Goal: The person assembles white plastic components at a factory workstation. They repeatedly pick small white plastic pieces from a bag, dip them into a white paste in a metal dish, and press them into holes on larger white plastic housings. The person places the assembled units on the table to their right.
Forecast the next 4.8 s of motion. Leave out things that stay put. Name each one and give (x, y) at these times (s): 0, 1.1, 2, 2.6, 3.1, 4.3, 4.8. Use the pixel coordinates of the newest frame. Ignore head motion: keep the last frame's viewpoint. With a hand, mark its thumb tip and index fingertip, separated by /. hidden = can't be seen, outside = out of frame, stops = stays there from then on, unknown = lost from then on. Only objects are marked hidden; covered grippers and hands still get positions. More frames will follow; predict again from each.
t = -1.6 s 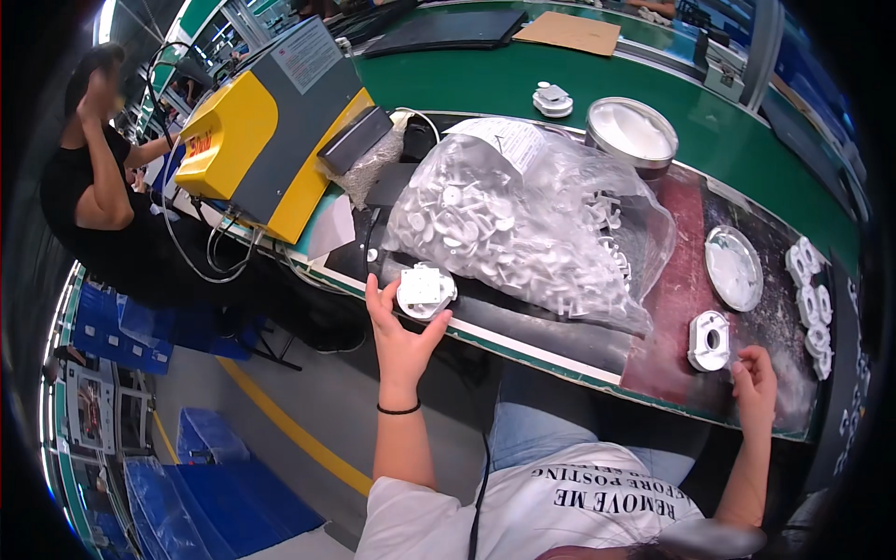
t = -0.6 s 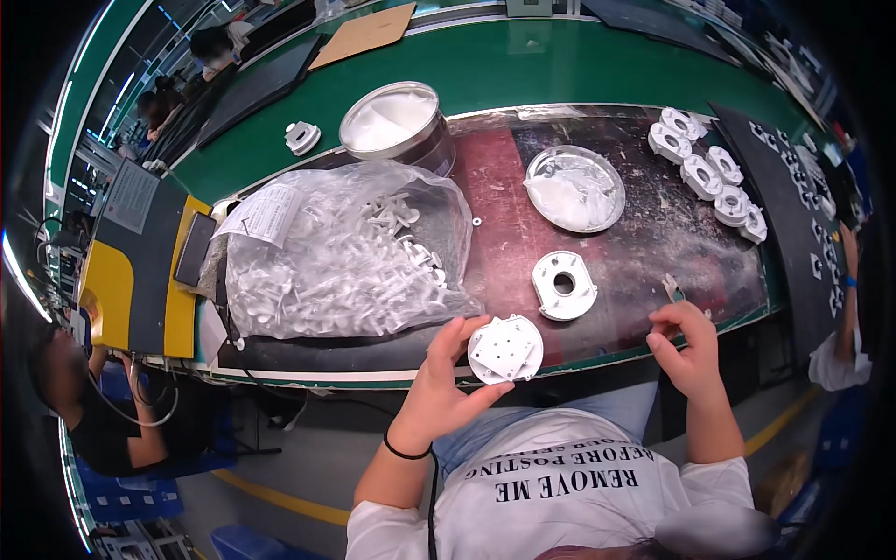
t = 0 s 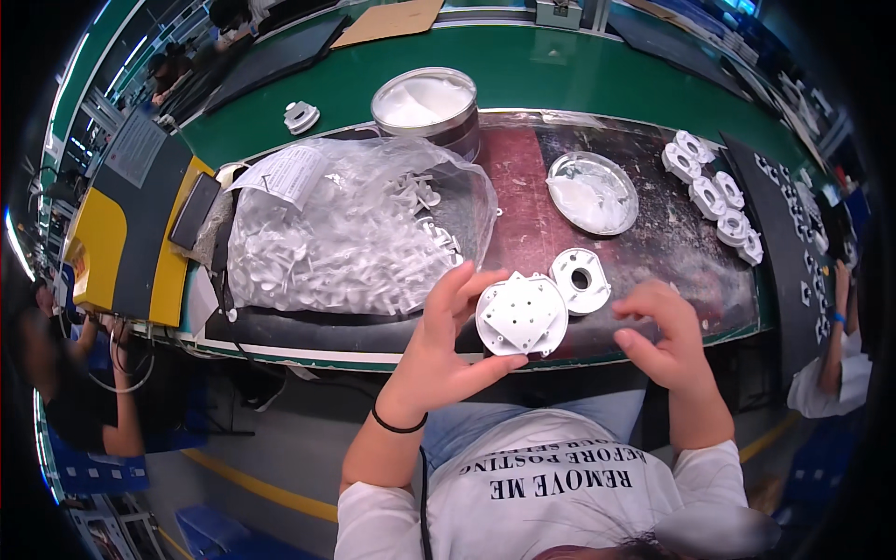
white round plastic housing: (521, 318) (503, 333) (503, 334) (502, 332) (507, 333) (502, 316) (499, 316)
square plate with holes: (519, 314) (507, 332) (543, 317) (545, 319) (535, 303) (494, 326) (493, 326)
left hand: (518, 363)/(472, 259) (498, 365)/(495, 272) (500, 362)/(501, 270) (497, 371)/(494, 270) (532, 376)/(482, 276) (513, 364)/(480, 265) (513, 365)/(478, 265)
right hand: (618, 340)/(617, 310) (537, 363)/(510, 312) (556, 363)/(522, 291) (563, 351)/(521, 297) (563, 316)/(514, 295) (533, 350)/(512, 345) (537, 352)/(505, 349)

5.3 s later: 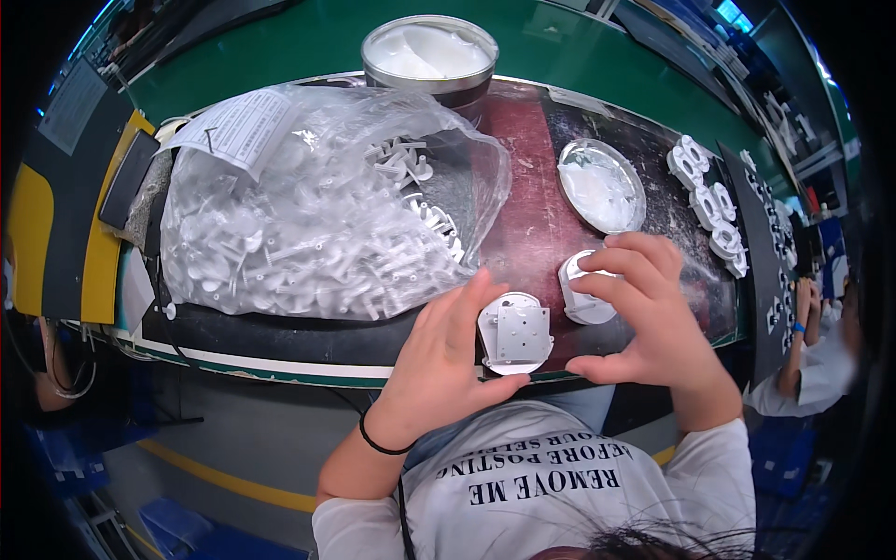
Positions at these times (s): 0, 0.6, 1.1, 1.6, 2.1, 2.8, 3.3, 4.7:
left hand: (514, 376)/(480, 259) (509, 374)/(473, 262) (513, 376)/(476, 264) (510, 377)/(483, 263) (509, 379)/(492, 277) (506, 379)/(496, 311) (504, 377)/(496, 312) (503, 380)/(481, 295)
right hand: (582, 358)/(582, 293) (537, 368)/(553, 305) (542, 366)/(551, 308) (545, 363)/(548, 310) unknown

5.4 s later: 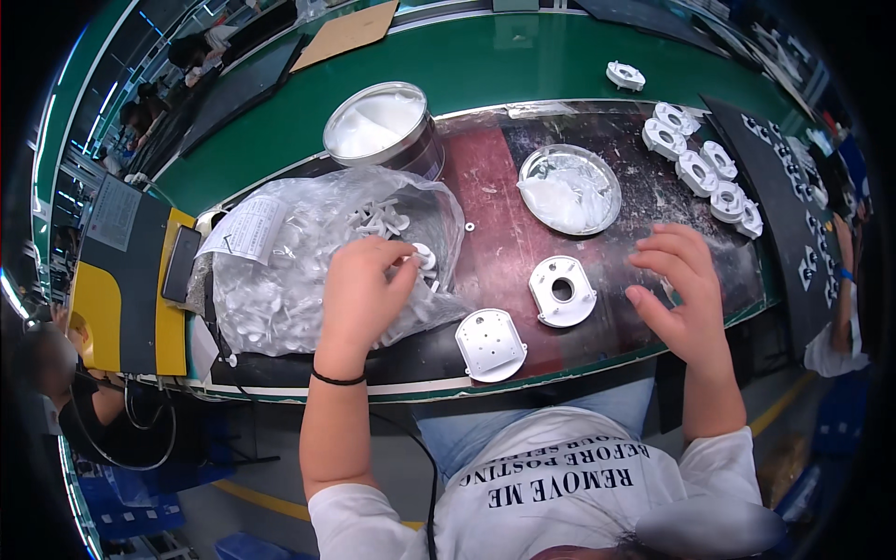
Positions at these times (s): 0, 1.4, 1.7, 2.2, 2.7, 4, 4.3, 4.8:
white plastic pin with round head: hidden (390, 240) (436, 233) (576, 212) (617, 190) (607, 214) stops
white round plastic housing: (624, 76) (610, 124) (622, 125) stops
left hand: (414, 262)/(411, 257) (390, 243)/(383, 243) (431, 243)/(425, 233) (534, 239)/(560, 225) (415, 367)/(411, 356) (431, 367)/(431, 355) stops
right hand: (635, 294)/(638, 263) (612, 151)/(608, 121) (577, 213)/(575, 204) (590, 203)/(552, 226) (627, 201)/(627, 190) (620, 222)/(621, 215) (621, 222)/(621, 219) (625, 218)/(623, 209)

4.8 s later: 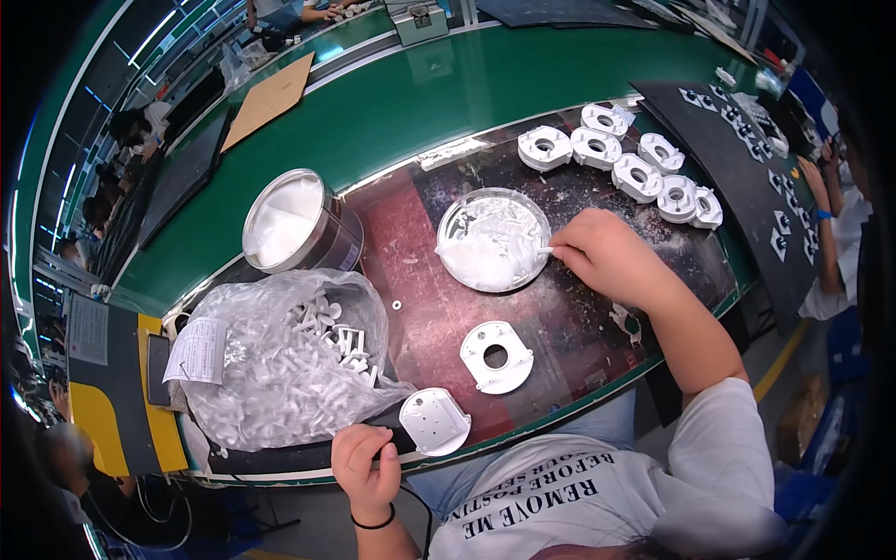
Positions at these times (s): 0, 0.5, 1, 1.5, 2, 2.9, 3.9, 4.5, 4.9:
white round plastic housing: (435, 423) (435, 423) (435, 423) (435, 423) (435, 423) (454, 425) (461, 424) (470, 423) (474, 423)
square plate with holes: (435, 423) (435, 423) (435, 423) (435, 423) (435, 423) (459, 426) (466, 429) (474, 430) (476, 429)
white plastic pin with round head: (545, 251) (544, 247) (541, 250) (542, 252) (510, 273) (318, 467) (332, 477) (347, 477) (342, 482)
left hand: (392, 443)/(388, 434) (394, 443)/(389, 434) (395, 443)/(388, 433) (395, 443)/(389, 433) (454, 465)/(361, 401) (487, 441)/(374, 390) (490, 443)/(386, 406) (494, 451)/(427, 408) (492, 450)/(421, 404)
right hand: (560, 255)/(557, 244) (555, 254)/(549, 245) (555, 252)/(556, 245) (558, 255)/(557, 249) (532, 282)/(517, 276) (451, 398)/(433, 388) (462, 407)/(441, 391) (463, 406)/(443, 393) (460, 411)/(443, 400)

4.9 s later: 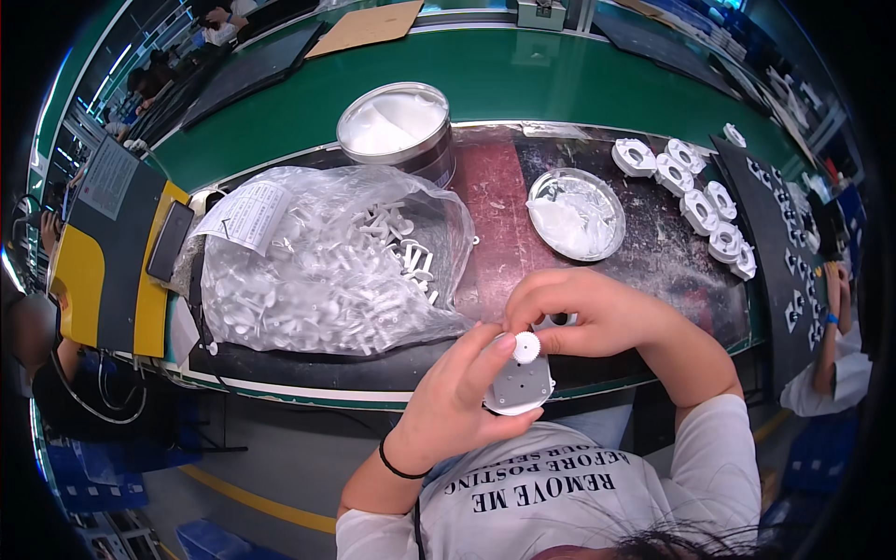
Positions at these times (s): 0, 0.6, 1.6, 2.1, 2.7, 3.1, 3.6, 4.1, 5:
white round plastic housing: (517, 377) (508, 371) (529, 90) (302, 112) stops
square plate with holes: (519, 382) (510, 375) (529, 90) (294, 111) stops
white plastic pin with round head: (525, 347) (505, 342) (519, 76) (525, 67) (544, 45) (544, 45) (544, 45) (544, 45) hidden
white round plastic housing: (735, 134) (735, 134) (735, 134) (735, 134) (735, 134) (735, 134) (657, 112) (640, 135) (693, 165)
left hand: (527, 408)/(511, 327) (525, 408)/(492, 324) (523, 112)/(484, 68) (542, 145)/(535, 87) (511, 290)/(514, 251) (553, 375)/(571, 270) (555, 376)/(566, 284) (547, 374)/(562, 289) (533, 359)/(536, 262)
right hand: (530, 351)/(516, 336) (556, 322)/(529, 306) (632, 203)/(627, 192) (631, 195)/(626, 186) (640, 192)/(638, 209) (627, 207)/(631, 211) (661, 120)/(666, 116) (645, 158)/(644, 146) (771, 246)/(771, 232)

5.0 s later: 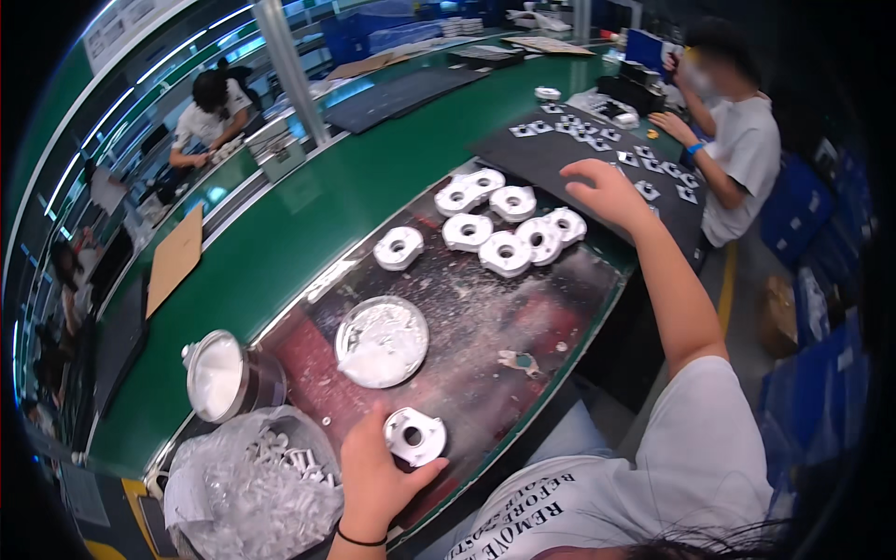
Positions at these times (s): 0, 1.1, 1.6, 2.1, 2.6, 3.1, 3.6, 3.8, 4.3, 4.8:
white round plastic housing: (413, 435) (408, 441) (408, 440) (414, 437) (414, 441) (408, 443) (403, 447) (399, 454) stops
square plate with holes: (645, 189) (645, 189) (629, 224) (571, 274) (392, 444) (391, 448) (395, 447) (390, 457) stops
white plastic pin with round head: hidden hidden hidden hidden hidden hidden hidden hidden (294, 438) (370, 440)
left hand: (436, 464)/(375, 405) (427, 468)/(373, 404) (427, 468)/(379, 406) (438, 466)/(386, 403) (450, 463)/(383, 398) (449, 463)/(383, 396) (439, 463)/(377, 399) (346, 453)/(317, 429) (294, 442)/(288, 436) (383, 452)/(361, 443)
right hand: (574, 189)/(567, 175) (625, 252)/(642, 222) (623, 248)/(630, 231) (595, 270)/(594, 268) (429, 422)/(415, 401) (430, 429)/(423, 411) (434, 426)/(430, 409) (457, 398)/(451, 378) (460, 388)/(453, 374) (390, 456)/(376, 434)

